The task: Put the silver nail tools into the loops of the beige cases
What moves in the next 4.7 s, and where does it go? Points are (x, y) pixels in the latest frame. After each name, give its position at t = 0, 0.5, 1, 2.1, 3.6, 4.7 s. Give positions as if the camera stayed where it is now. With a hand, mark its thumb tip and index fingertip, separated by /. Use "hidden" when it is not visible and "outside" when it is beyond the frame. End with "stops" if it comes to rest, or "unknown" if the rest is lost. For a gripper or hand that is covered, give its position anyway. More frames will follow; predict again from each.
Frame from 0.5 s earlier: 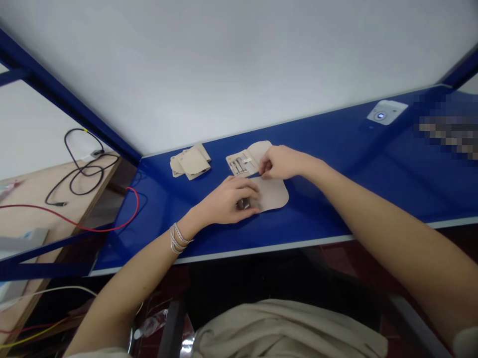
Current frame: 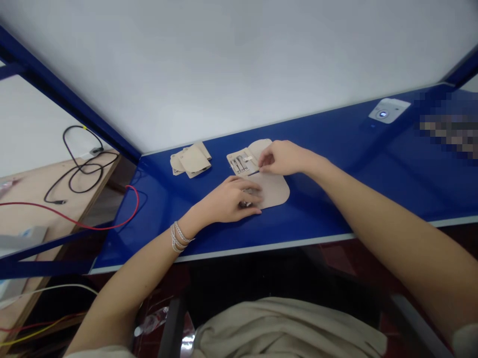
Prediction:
beige manicure case: (259, 193) (259, 194) (258, 192) (242, 197) (245, 203) (246, 204)
left hand: (260, 213)/(266, 205) (261, 213)/(264, 202) (262, 209)/(262, 196) (233, 177)/(235, 176) (234, 184)/(238, 180) (239, 187)/(238, 180)
right hand: (263, 171)/(260, 169) (260, 176)/(261, 175) (255, 175)/(253, 172) (241, 167)/(239, 173) (236, 186)/(240, 187) (244, 185)/(242, 187)

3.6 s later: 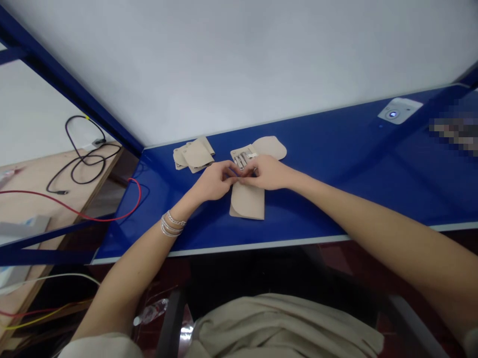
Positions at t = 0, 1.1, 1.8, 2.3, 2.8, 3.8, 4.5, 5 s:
beige manicure case: (248, 200) (249, 201) (249, 200) (248, 186) (238, 156) hidden (284, 135) (287, 135)
beige manicure case: (257, 151) (257, 151) (257, 151) (257, 151) (257, 151) (259, 152) (255, 159) (256, 177)
left hand: (237, 180)/(241, 176) (243, 183)/(241, 177) (242, 185)/(242, 179) (246, 185)/(236, 190) (237, 160)/(233, 165) (244, 170)/(244, 170) (236, 174)/(236, 177) (240, 186)/(237, 165)
right hand: (240, 183)/(243, 184) (247, 182)/(246, 184) (245, 180)/(246, 182) (253, 163)/(252, 162) (247, 144)/(248, 161) unknown

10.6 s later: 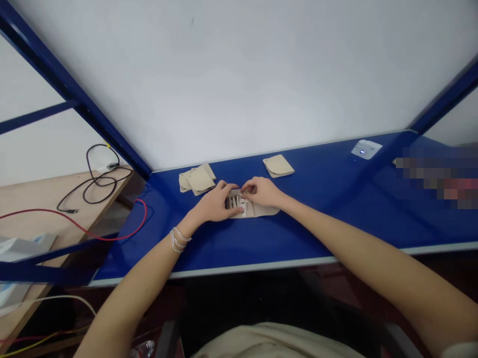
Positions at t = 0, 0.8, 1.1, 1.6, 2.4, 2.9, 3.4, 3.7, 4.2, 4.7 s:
flat silver nail file: (243, 204) (242, 202) (243, 201) (243, 200) (244, 197) (244, 195) (245, 193) (245, 193) (245, 191) (247, 189)
right hand: (243, 196)/(241, 193) (244, 194)/(241, 193) (246, 193)/(242, 193) (243, 194)/(242, 193) (245, 189)/(243, 191) (246, 188)/(244, 189) (247, 186)/(244, 188) (247, 185)/(245, 187) (248, 183)/(245, 185) (251, 180)/(248, 181)

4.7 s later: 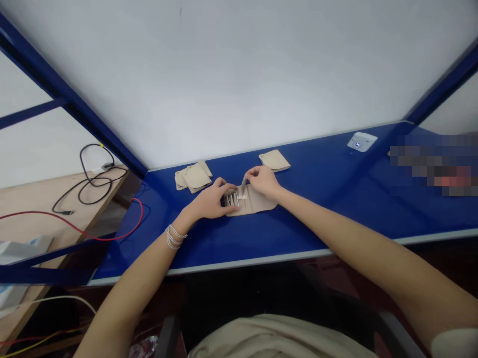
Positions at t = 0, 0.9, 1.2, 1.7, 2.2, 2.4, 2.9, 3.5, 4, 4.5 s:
beige manicure case: (250, 200) (250, 200) (250, 200) (250, 199) (250, 200) (253, 210) (255, 217) stops
thin silver nail pick: hidden hidden hidden hidden hidden hidden (242, 214) (244, 208) (243, 206) (243, 196)
left hand: (240, 210)/(237, 189) (240, 209)/(235, 193) (240, 209)/(235, 193) (239, 209)/(235, 193) (239, 210)/(236, 193) (240, 219)/(240, 199) (240, 227)/(242, 200) (243, 226)/(242, 193) (242, 225)/(243, 191) (242, 227)/(243, 189)
right hand: (247, 176)/(245, 178) (246, 176)/(246, 174) (245, 178)/(245, 173) (244, 181)/(242, 176) (247, 177)/(245, 170) (249, 176)/(248, 169) (242, 184)/(240, 179) (248, 200)/(246, 198) (245, 199)/(245, 195) (244, 199)/(244, 189)

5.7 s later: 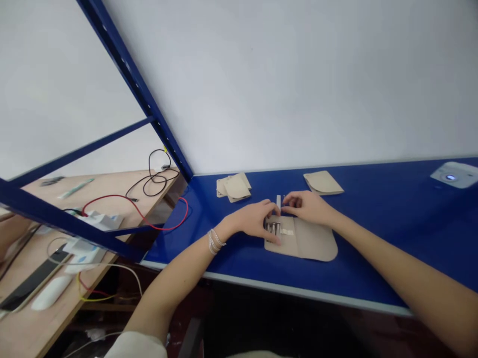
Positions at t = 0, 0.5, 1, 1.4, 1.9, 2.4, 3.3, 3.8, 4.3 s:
right hand: (283, 209)/(284, 207) (282, 206)/(283, 206) (283, 206)/(284, 204) (283, 209)/(283, 209) (284, 233)/(277, 224) (280, 227)/(276, 224) (284, 229)/(277, 225) (282, 227)/(276, 225) (285, 224)/(279, 220)

